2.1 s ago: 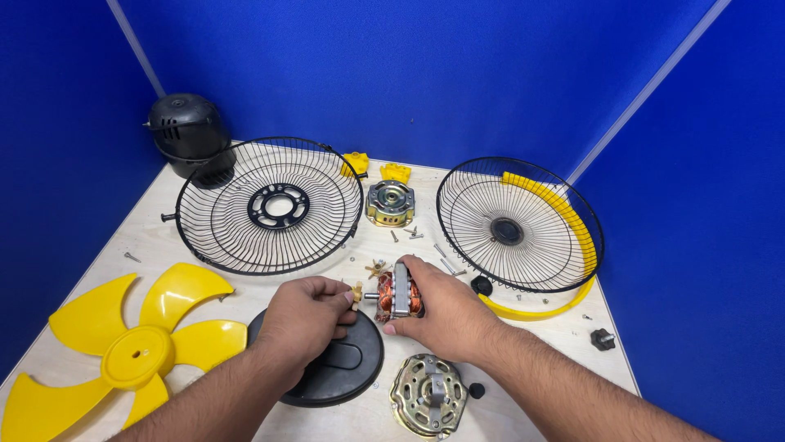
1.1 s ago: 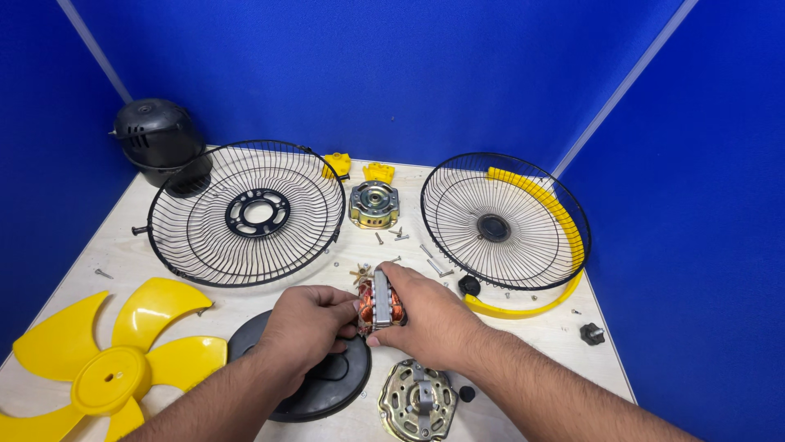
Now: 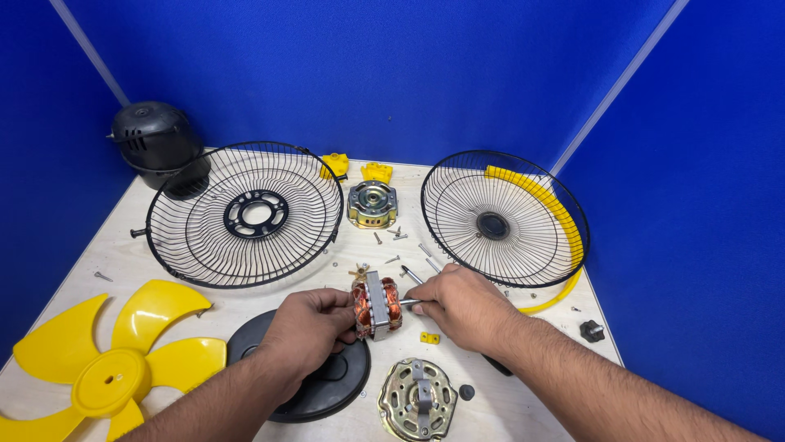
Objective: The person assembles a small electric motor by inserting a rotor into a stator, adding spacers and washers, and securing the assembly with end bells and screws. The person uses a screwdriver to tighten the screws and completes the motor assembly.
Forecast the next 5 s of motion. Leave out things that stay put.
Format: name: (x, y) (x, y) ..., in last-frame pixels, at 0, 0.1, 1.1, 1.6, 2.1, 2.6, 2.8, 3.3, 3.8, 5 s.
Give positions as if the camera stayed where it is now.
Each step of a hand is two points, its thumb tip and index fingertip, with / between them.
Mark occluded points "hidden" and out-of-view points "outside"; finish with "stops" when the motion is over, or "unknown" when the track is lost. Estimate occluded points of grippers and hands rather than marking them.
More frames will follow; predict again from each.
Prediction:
small tan star-shaped spacer: (359, 271) (359, 271) (359, 271) (359, 271) (359, 271) (359, 271) (359, 271) (359, 271) (361, 271) (419, 256)
left hand: (357, 311)/(364, 312) (357, 312)/(364, 315) (352, 322)/(355, 314) (360, 316)/(360, 288) (357, 316)/(356, 302) (356, 314)/(356, 304) (357, 311)/(358, 306) (353, 306)/(354, 302) (353, 283)/(358, 265) (392, 256)/(404, 260)
right hand: (417, 310)/(410, 299) (414, 312)/(409, 303) (409, 312)/(408, 309) (411, 312)/(410, 301) (412, 314)/(413, 304) (412, 311)/(410, 305) (411, 309)/(408, 305) (412, 313)/(407, 304) (427, 298)/(422, 284) (429, 258)/(423, 251)

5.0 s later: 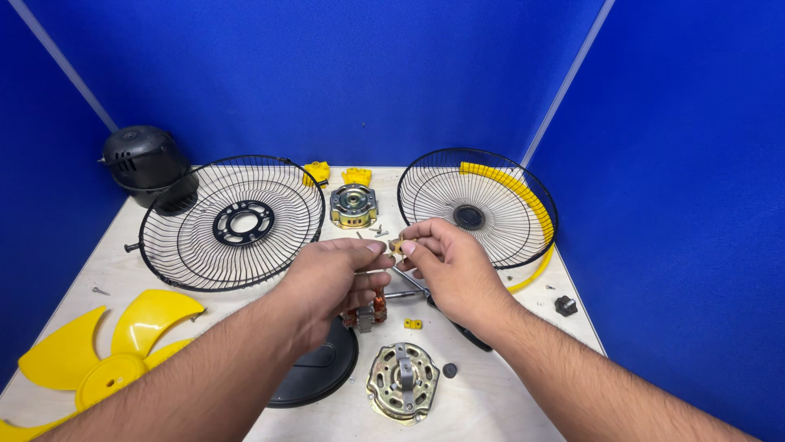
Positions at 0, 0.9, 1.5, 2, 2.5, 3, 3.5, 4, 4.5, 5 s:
copper-wound motor stator with rotor shaft: (364, 309) (368, 298) (362, 296) stops
small tan star-shaped spacer: (397, 247) (445, 284) (440, 290) (430, 291) (418, 293) (414, 292) (406, 294) (384, 292) hidden hidden
left hand: (373, 249)/(385, 253) (379, 327)/(362, 267) (366, 325)/(360, 264) (363, 323)/(360, 261) (364, 323)/(360, 263) (366, 322)/(362, 259) (363, 322)/(360, 260) (363, 323)/(362, 259) (359, 323)/(359, 260) (330, 316)/(332, 265)
right hand: (407, 249)/(402, 244) (449, 276)/(442, 285) (446, 286)/(439, 285) (439, 294)/(433, 287) (424, 299)/(422, 290) (419, 296)/(416, 288) (410, 299)/(409, 291) (387, 298)/(390, 286) (383, 300)/(389, 285) (389, 299)/(395, 289)

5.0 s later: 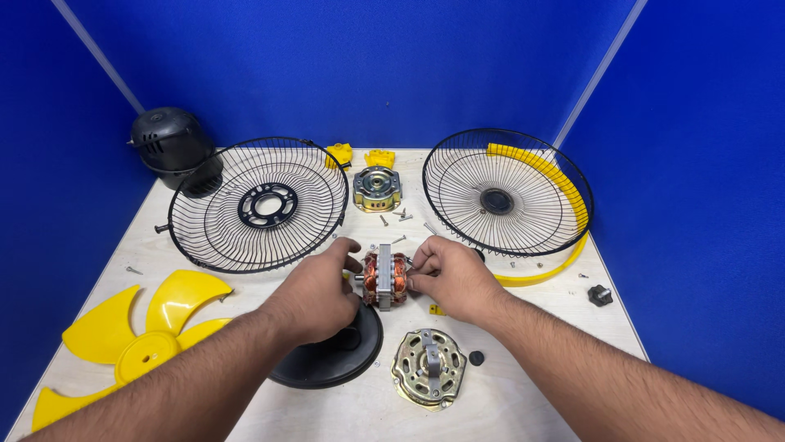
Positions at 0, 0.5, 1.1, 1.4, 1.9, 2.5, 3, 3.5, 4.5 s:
brass-coloured end bell with grey bracket: (429, 366) (429, 366) (429, 366) (429, 366) (429, 366) (429, 366) (415, 362) (409, 322) (335, 221)
left hand: (351, 299)/(353, 248) (360, 287)/(362, 277) (357, 293)/(356, 270) (345, 290)/(336, 268) (306, 281)/(299, 272) (322, 275)/(320, 241) (354, 301)/(357, 278) (347, 288)/(344, 278) (277, 210)/(318, 223)
right hand: (410, 283)/(417, 273) (406, 287)/(401, 282) (417, 281)/(407, 266) (434, 269)/(431, 260) (430, 258)/(445, 217) (431, 274)/(474, 226) (420, 345)/(443, 330) (441, 304)/(433, 301) (362, 232)/(368, 226)

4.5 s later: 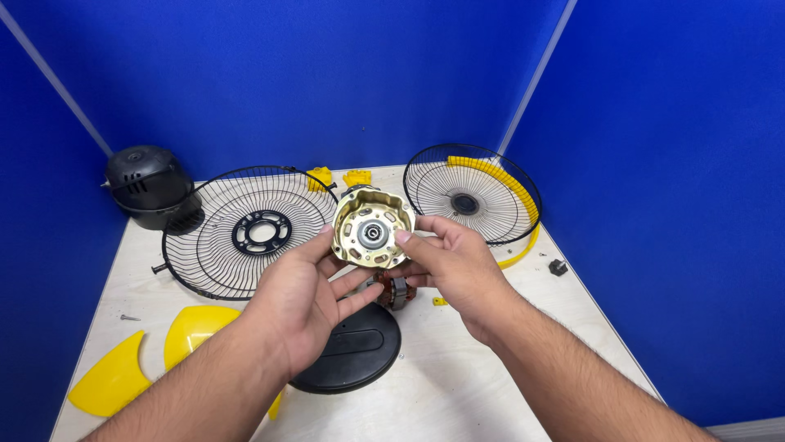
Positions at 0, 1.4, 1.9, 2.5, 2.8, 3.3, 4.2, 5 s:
brass-coloured end bell with grey bracket: (373, 228) (377, 245) (379, 240) (374, 241) (364, 236) (357, 245) (352, 258) (356, 252)
left hand: (324, 224)/(353, 233) (391, 236)/(361, 212) (384, 240)/(377, 212) (372, 245)/(361, 212) (373, 242)/(354, 205) (374, 247)/(340, 212) (373, 266)/(344, 234) (374, 261)/(339, 225)
right hand: (401, 233)/(396, 231) (395, 226)/(394, 221) (391, 227)/(383, 218) (383, 236)/(384, 200) (398, 212)/(389, 210) (392, 228)/(392, 222) (398, 223)/(398, 208) (396, 217)/(396, 208)

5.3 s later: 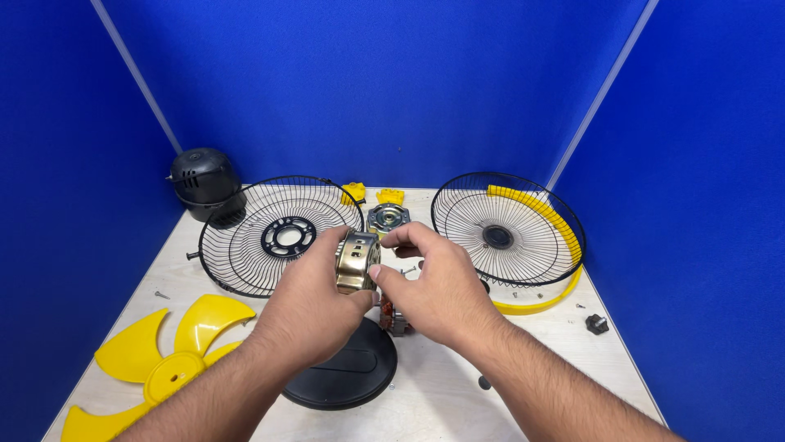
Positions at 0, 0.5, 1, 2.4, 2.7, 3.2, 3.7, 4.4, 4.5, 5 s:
brass-coloured end bell with grey bracket: (357, 264) (358, 267) (348, 265) (365, 276) (371, 278) (369, 279) (363, 279) (372, 284) stops
left hand: (378, 295)/(351, 235) (375, 302)/(353, 232) (365, 299)/(337, 238) (382, 309)/(369, 254) (387, 311)/(377, 251) (384, 312)/(379, 279) (375, 293)/(367, 251) (358, 276)/(376, 255) (368, 267)/(375, 258) (372, 263)/(378, 255)
right hand: (375, 271)/(388, 244) (385, 280)/(398, 242) (405, 275)/(407, 237) (399, 274)/(395, 239) (383, 282)/(396, 247) (397, 273)/(393, 253) (407, 264)/(397, 243) (392, 284)/(390, 254) (389, 282)/(390, 253) (387, 279)/(391, 258)

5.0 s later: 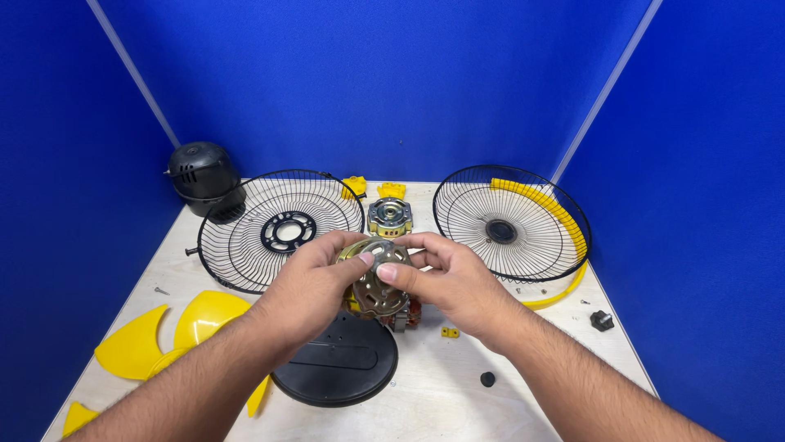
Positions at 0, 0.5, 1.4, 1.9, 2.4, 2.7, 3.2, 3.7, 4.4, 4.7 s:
copper-wound motor stator with rotor shaft: (404, 317) (404, 317) (404, 317) (404, 317) (404, 317) (404, 317) (404, 317) (404, 317) (397, 301) (395, 296)
brass-coloured end bell with grey bracket: (374, 277) (367, 292) (377, 302) (377, 295) (374, 283) (376, 284) (359, 279) (353, 288) (309, 270) (308, 271)
left hand: (371, 255)/(377, 247) (384, 285)/(358, 244) (375, 301)/(362, 263) (380, 293)/(356, 243) (350, 264)/(357, 254) (339, 263)/(359, 253) (346, 254)/(351, 251) (340, 264)/(341, 259) (315, 249)/(322, 268) (308, 253)/(304, 273)
right hand: (386, 270)/(391, 250) (388, 279)/(388, 271) (385, 283)/(397, 312) (381, 276)/(393, 295) (405, 263)/(389, 268) (400, 260)/(388, 267) (380, 259)/(371, 264) (372, 269)/(366, 274) (324, 295)/(326, 265) (393, 302)/(411, 268)

